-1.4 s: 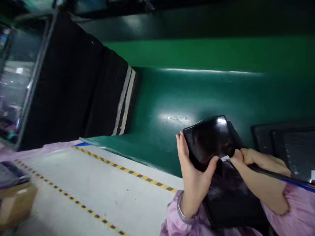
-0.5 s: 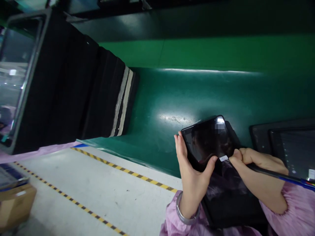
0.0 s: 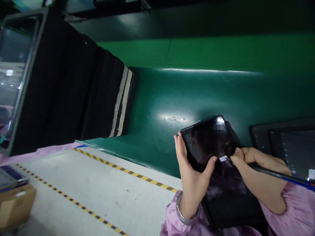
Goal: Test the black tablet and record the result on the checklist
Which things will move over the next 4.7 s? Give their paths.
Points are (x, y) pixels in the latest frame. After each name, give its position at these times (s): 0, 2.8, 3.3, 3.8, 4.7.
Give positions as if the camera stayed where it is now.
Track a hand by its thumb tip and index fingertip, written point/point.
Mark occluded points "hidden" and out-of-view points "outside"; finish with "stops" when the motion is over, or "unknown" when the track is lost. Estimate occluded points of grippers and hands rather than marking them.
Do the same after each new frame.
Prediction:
blue pen: (280, 176) hidden outside outside outside
black tablet with lit screen: (295, 153) (295, 153) (295, 153) (295, 153) (288, 161)

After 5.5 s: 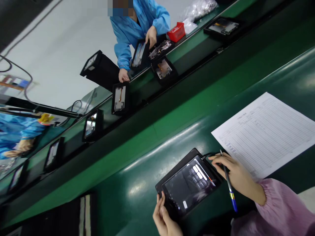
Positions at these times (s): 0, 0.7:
blue pen: (229, 183) (218, 172)
left hand: (163, 206)/(162, 200) (204, 200)/(204, 195)
right hand: (217, 163)/(212, 165) (209, 159)/(207, 162)

